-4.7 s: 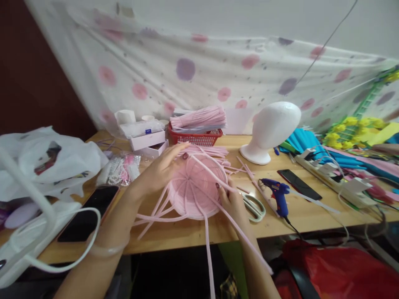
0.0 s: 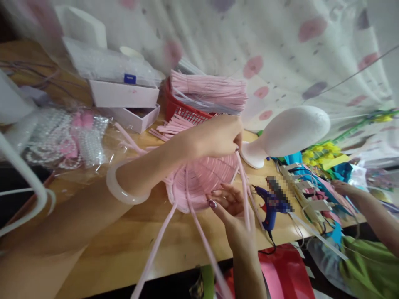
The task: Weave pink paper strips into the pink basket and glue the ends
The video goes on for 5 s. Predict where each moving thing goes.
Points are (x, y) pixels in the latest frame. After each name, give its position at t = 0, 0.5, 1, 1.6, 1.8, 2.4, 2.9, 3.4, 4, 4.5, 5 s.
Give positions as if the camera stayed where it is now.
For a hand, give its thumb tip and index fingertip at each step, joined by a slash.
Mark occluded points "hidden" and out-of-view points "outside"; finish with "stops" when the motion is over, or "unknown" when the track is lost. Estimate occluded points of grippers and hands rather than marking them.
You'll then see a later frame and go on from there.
pink woven basket: (201, 179) (195, 172) (190, 166) (207, 179) (204, 180) (202, 179) (195, 176) (199, 172) (207, 178) (210, 179) (210, 185)
blue hot glue gun: (271, 203) (271, 203) (271, 203) (271, 203) (271, 203) (271, 203) (271, 203) (272, 202) (269, 200) (264, 197) (256, 179)
left hand: (231, 147)/(239, 153) (228, 140)/(233, 144) (226, 130)/(225, 132) (263, 164)/(253, 159) (259, 157)/(249, 160) (248, 143)/(242, 146) (179, 45)/(169, 30) (220, 137)/(228, 143) (237, 142)/(230, 142) (234, 150)/(242, 149) (247, 161)/(242, 164)
right hand: (211, 201)/(222, 186) (229, 192)/(231, 189) unknown

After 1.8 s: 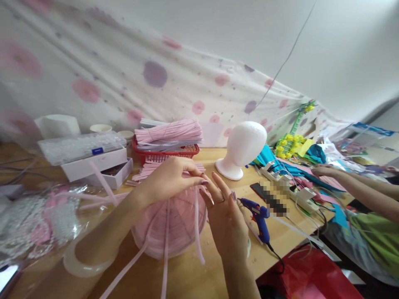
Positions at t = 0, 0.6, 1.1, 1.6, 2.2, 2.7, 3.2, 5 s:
pink woven basket: (170, 216) (169, 216) (169, 213) (171, 208) (180, 211) (185, 211) (185, 218) hidden
blue hot glue gun: (259, 213) (259, 213) (258, 212) (256, 210) (260, 207) (248, 208) (233, 192) hidden
left hand: (207, 179)/(204, 184) (196, 172)/(195, 174) (124, 127)/(117, 118) (179, 172)/(191, 173) (194, 171)/(190, 172) (195, 178)/(204, 173) (208, 183)/(208, 186) (121, 178)/(122, 174)
right hand: (232, 190)/(214, 175) (224, 190)/(218, 180) (202, 195)/(198, 191) (240, 222)/(242, 232) (248, 209)/(252, 214) (223, 213)/(234, 203) (214, 195)/(218, 187) unknown

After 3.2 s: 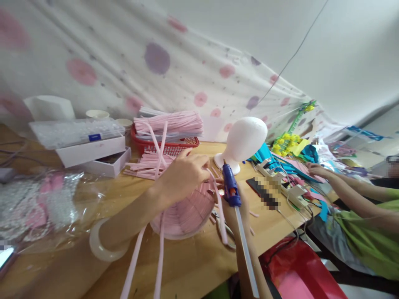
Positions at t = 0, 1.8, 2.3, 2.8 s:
pink woven basket: (184, 208) hidden (184, 203) (176, 205)
left hand: (208, 176)/(207, 179) (120, 166)/(121, 162) (177, 161)/(187, 152) (189, 163)/(189, 168)

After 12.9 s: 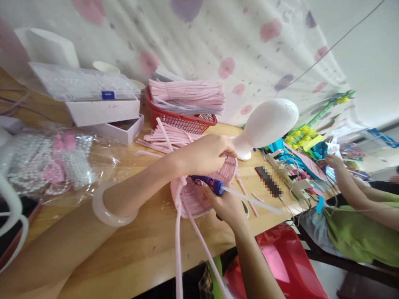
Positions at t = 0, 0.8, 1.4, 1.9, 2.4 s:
blue hot glue gun: (212, 184) (216, 194) (217, 194) (223, 202) (223, 202)
right hand: (200, 183)/(207, 198) (204, 192)/(208, 202) (205, 192)/(212, 207) (209, 200)/(217, 215) (209, 200)/(216, 216)

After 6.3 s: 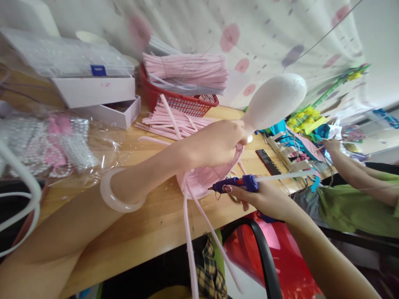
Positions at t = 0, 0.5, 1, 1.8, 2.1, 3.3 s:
pink woven basket: (207, 169) (206, 170) (206, 170) (203, 165) (195, 165) (126, 147)
blue hot glue gun: (240, 184) (240, 185) (242, 188) (273, 170) (269, 171) (269, 171)
left hand: (234, 145)/(247, 154) (234, 145)/(246, 153) (232, 146)/(247, 153) (211, 136)/(228, 128) (190, 128)/(217, 123) (97, 105)/(123, 105)
right hand: (224, 186)/(230, 198) (224, 187)/(232, 198) (225, 189)/(227, 198) (263, 162)/(258, 172) (268, 186)/(272, 188) (193, 140)/(194, 133)

